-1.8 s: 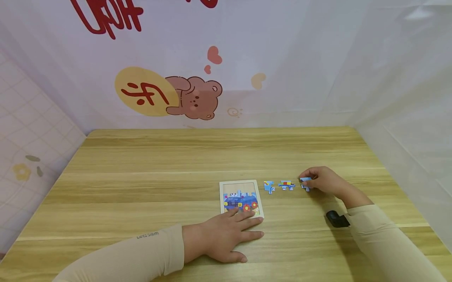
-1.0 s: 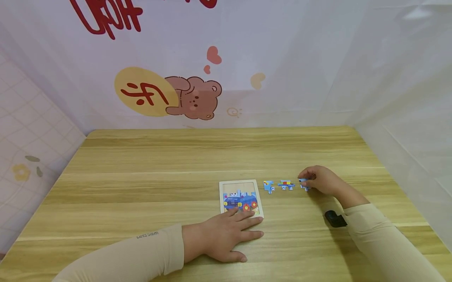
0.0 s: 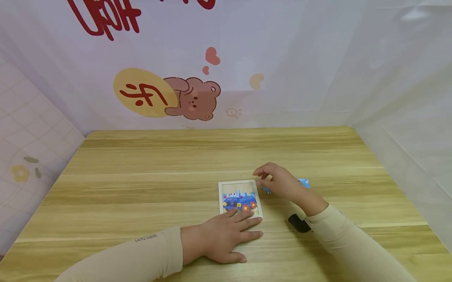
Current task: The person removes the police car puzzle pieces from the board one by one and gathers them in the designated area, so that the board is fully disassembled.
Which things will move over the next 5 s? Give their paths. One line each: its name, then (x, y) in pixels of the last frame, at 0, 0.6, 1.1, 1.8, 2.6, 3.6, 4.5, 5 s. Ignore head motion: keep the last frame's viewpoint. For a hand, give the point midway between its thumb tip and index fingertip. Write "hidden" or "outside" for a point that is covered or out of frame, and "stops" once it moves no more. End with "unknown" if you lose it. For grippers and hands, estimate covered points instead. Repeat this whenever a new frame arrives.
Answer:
blue puzzle piece with yellow headlight: (227, 201) (227, 201) (228, 200) (228, 200) (228, 200) (228, 199) (257, 194) (266, 199)
right hand: (256, 181) (232, 194) (226, 197) (226, 200) (227, 199) (229, 199) (258, 194) (267, 200)

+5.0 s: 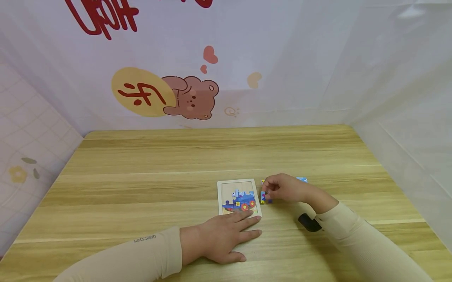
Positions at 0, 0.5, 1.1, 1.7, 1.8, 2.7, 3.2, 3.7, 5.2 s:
blue puzzle piece with yellow headlight: (265, 197) (270, 202) stops
right hand: (266, 198) (270, 202) (270, 203) (269, 202) (269, 203) (246, 190) (239, 195) (238, 195) (241, 190)

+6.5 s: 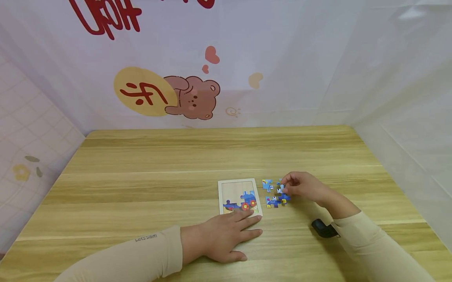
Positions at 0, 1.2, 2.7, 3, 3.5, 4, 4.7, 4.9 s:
blue puzzle piece with cartoon eye: (282, 194) (288, 200) stops
right hand: (284, 190) (288, 197) (287, 191) (272, 185) (252, 189) (247, 196) stops

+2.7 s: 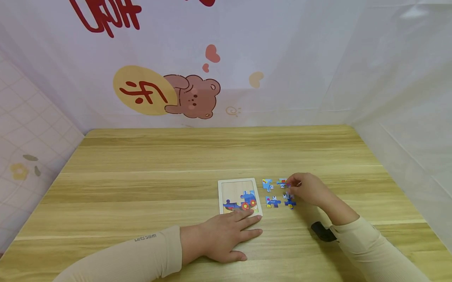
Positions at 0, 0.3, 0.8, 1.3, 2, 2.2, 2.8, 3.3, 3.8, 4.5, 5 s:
blue puzzle piece with car side windows: (249, 197) (249, 197) (249, 197) (248, 196) (248, 196) (248, 196) (248, 197) (252, 195) (275, 185) (301, 187) (307, 196)
right hand: (287, 191) (272, 185) (252, 189) (247, 195) (246, 197) (247, 197) (247, 197) (252, 194) (276, 184) (302, 186) (306, 195)

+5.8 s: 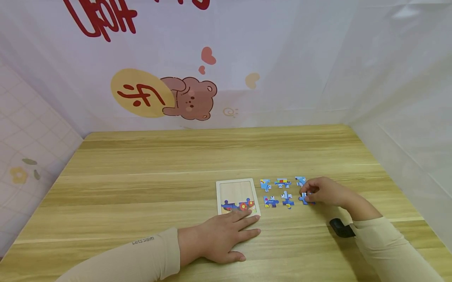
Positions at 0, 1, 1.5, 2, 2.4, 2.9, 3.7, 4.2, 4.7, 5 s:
right hand: (304, 200) (302, 200) (303, 199) (296, 187) (281, 178) (257, 183) (231, 198) (228, 202) stops

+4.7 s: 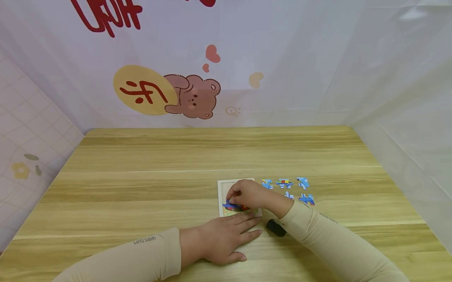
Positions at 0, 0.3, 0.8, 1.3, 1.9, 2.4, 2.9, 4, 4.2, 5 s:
yellow-green and blue corner puzzle piece: (229, 208) (229, 208) (229, 209) (229, 209) (230, 203) (247, 197) (263, 208) (275, 218) stops
right hand: (229, 203) (229, 203) (229, 203) (229, 206) (230, 198) (247, 193) (264, 204) (275, 216) stops

